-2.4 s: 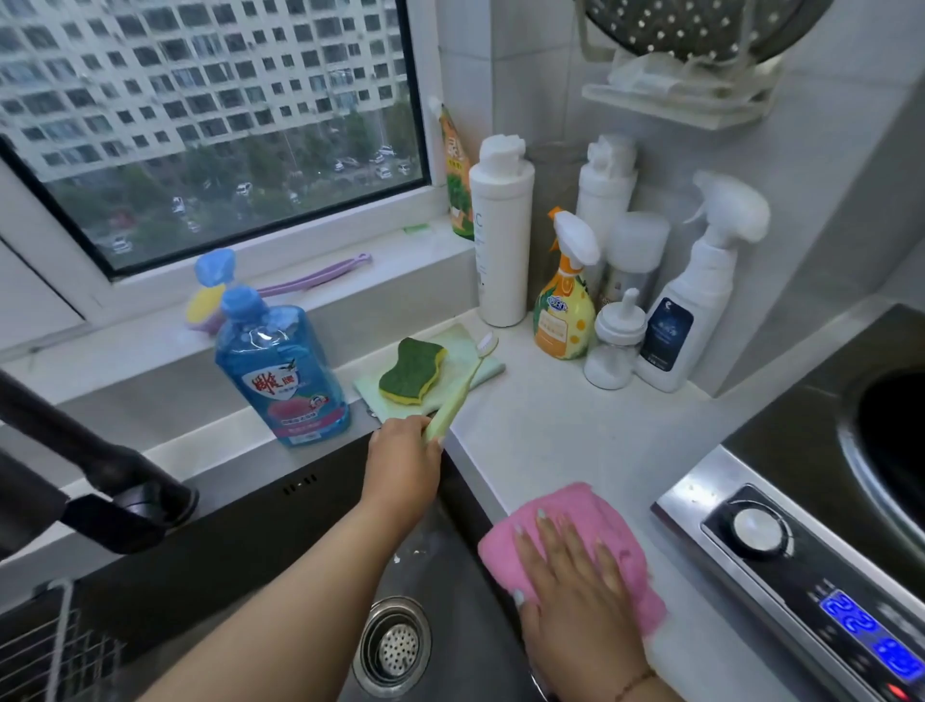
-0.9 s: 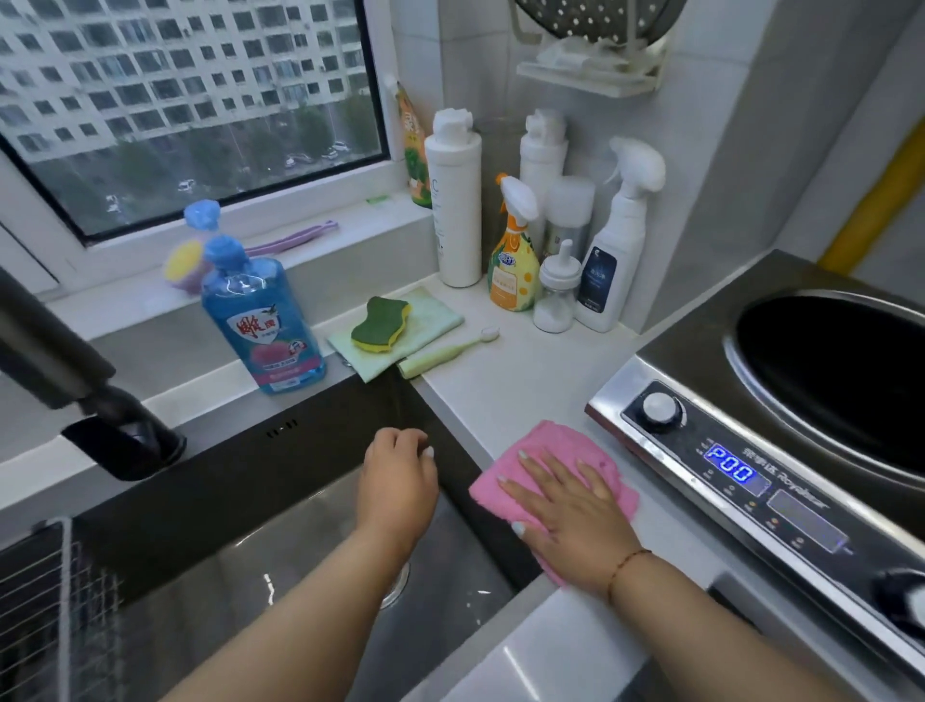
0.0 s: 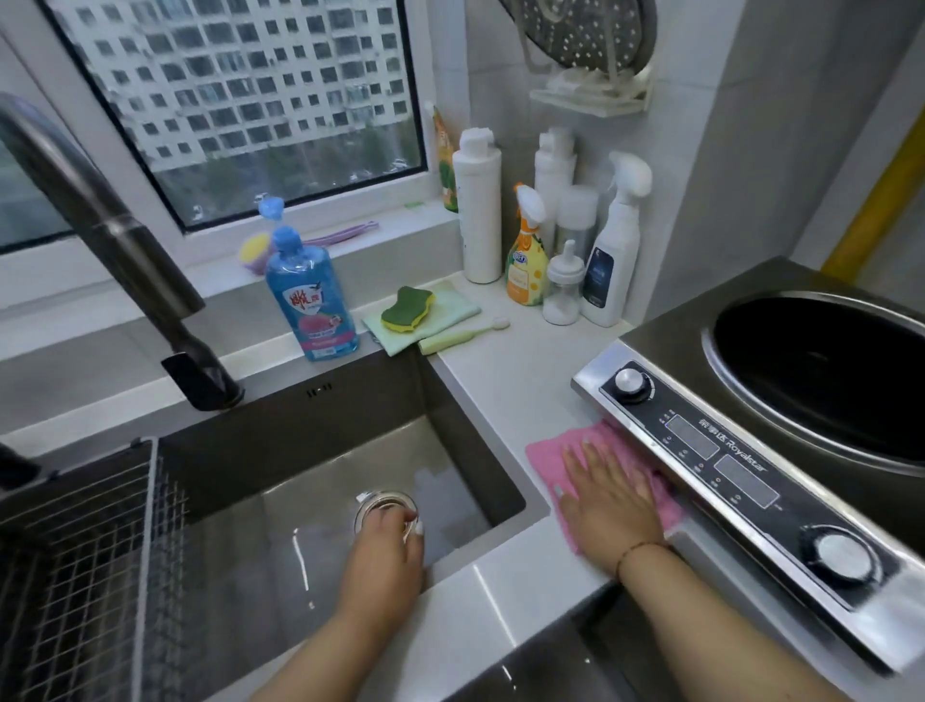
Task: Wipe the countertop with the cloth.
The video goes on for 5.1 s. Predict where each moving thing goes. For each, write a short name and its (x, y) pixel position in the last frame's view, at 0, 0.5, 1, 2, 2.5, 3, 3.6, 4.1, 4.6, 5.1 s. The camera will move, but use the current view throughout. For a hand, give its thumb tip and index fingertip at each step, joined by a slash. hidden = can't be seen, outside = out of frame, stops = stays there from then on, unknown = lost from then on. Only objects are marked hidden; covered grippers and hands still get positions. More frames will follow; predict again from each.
pink cloth: (600, 485) (535, 534) (413, 617) outside outside outside outside outside outside outside
left hand: (415, 524)/(417, 519) (336, 581)/(323, 553) outside/(116, 691) outside outside outside outside outside outside outside
right hand: (560, 478)/(566, 436) (504, 553)/(499, 497) (351, 685)/(385, 620) outside outside outside outside outside outside outside

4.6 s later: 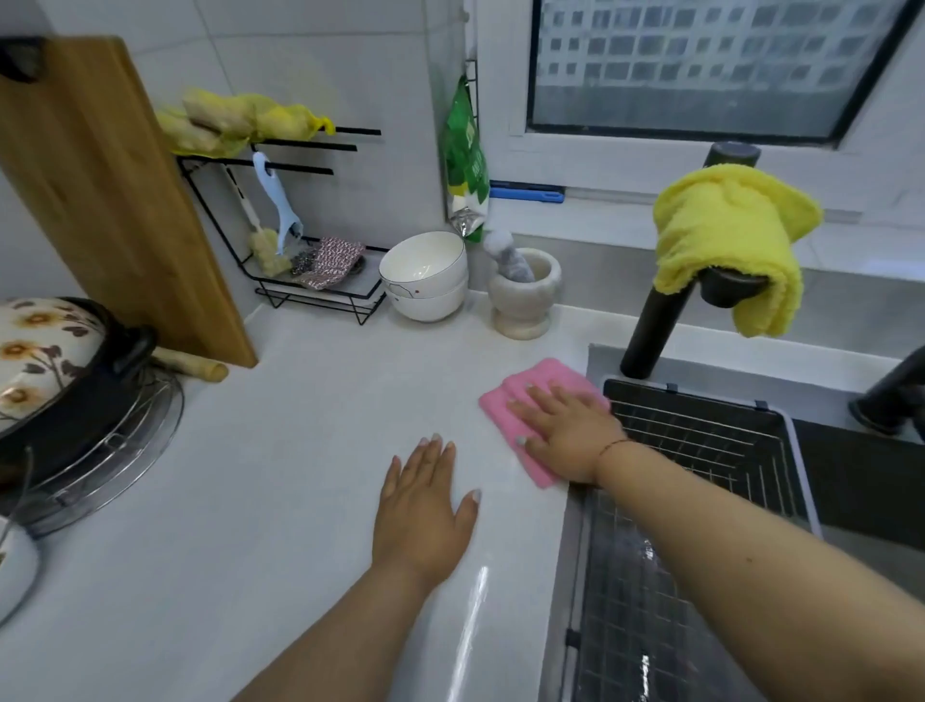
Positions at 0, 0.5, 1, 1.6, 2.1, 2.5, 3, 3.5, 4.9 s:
pink cloth: (543, 415) (392, 425) (471, 400) (398, 506) (295, 500) (417, 547) outside outside outside
left hand: (473, 487)/(448, 432) (292, 483)/(275, 456) (275, 514)/(260, 465) (260, 513)/(254, 476) (191, 527)/(189, 499) (174, 520)/(194, 500) (184, 514)/(215, 504) (310, 558)/(352, 549) (364, 613)/(388, 579)
right hand: (520, 429)/(508, 389) (350, 456)/(346, 417) (428, 415)/(430, 377) (368, 524)/(368, 507) (239, 536)/(247, 481) (373, 581)/(375, 509) outside outside/(291, 671) outside

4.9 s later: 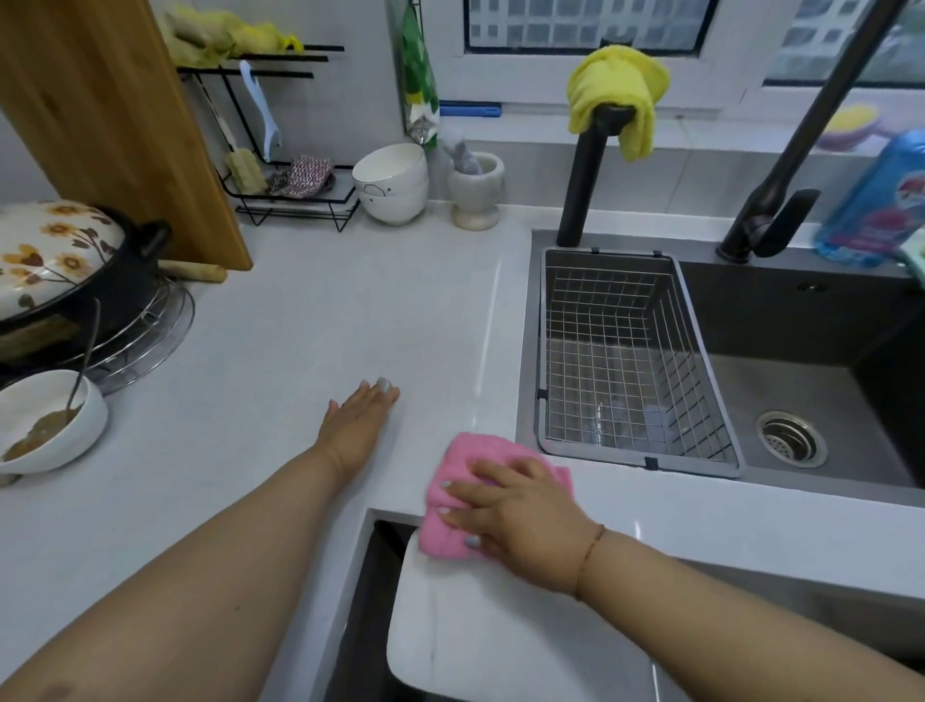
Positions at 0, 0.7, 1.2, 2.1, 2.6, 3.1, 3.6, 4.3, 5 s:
pink cloth: (491, 492) (541, 432) (500, 384) (544, 312) (508, 287) (510, 231) (485, 269) (455, 445) (669, 230)
left hand: (388, 390)/(399, 384) (392, 389)/(393, 378) (449, 327)/(494, 365) (427, 280)/(439, 299) (450, 287)/(443, 279) (462, 274)/(451, 264) (430, 251)/(426, 252) (439, 266)/(467, 287) (574, 249)/(566, 248)
right hand: (474, 549)/(455, 540) (551, 413)/(518, 408) (525, 335)/(489, 336) (528, 288)/(513, 299) (483, 296)/(475, 273) (499, 236)/(508, 214) (459, 285)/(457, 258) (451, 455)/(433, 447) (677, 200)/(661, 212)

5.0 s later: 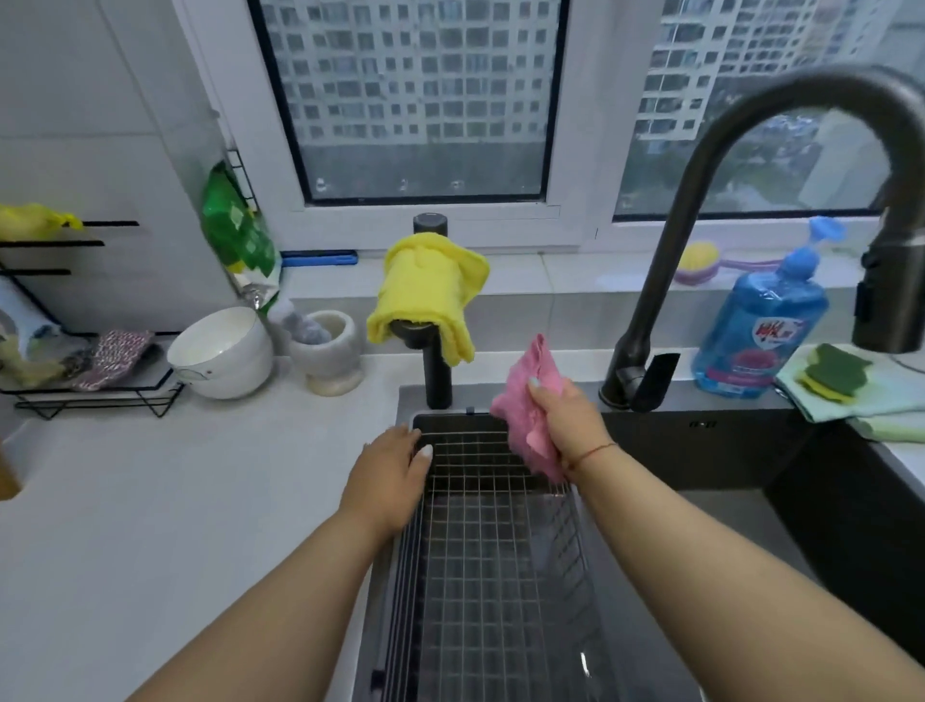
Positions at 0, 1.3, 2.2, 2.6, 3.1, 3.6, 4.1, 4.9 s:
pink cloth: (530, 410) (566, 384) (753, 500) (749, 409) (656, 379) (709, 415) (790, 473) (806, 503)
left hand: (426, 441)/(423, 430) (446, 430)/(429, 412) (657, 487)/(636, 448) (727, 395)/(701, 361) (712, 388)/(681, 368) (703, 403)/(679, 372) (768, 430)/(778, 461) (789, 453)/(777, 462)
right hand: (531, 379)/(520, 385) (560, 393)/(565, 407) (776, 464)/(753, 465) (757, 370)/(744, 362) (672, 400)/(657, 375) (721, 413)/(705, 409) (811, 437)/(763, 431) (864, 496)/(820, 481)

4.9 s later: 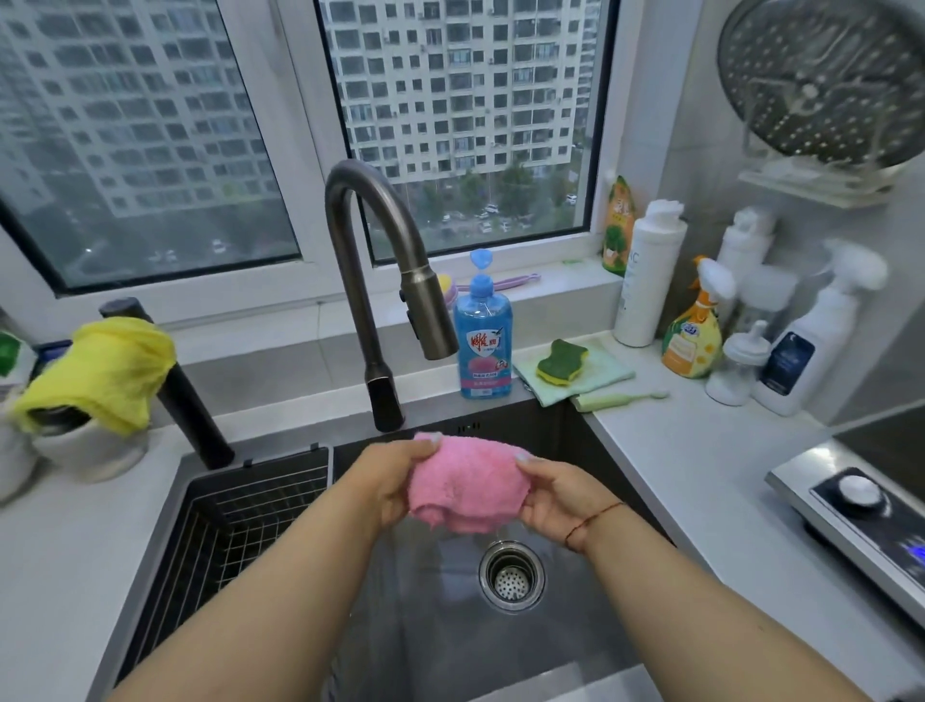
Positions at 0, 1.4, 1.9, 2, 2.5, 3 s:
pink cloth: (468, 483) (526, 499) (629, 473) (649, 466) (656, 442) (652, 430)
left hand: (440, 447)/(444, 455) (504, 483)/(507, 475) (589, 445)/(592, 423) (610, 441)/(614, 418) (631, 428)/(634, 395) (637, 453)/(634, 410)
right hand: (511, 466)/(490, 462) (545, 494)/(531, 481) (660, 493)/(669, 475) (683, 491)/(687, 470) (688, 454)/(676, 453) (685, 431)/(650, 428)

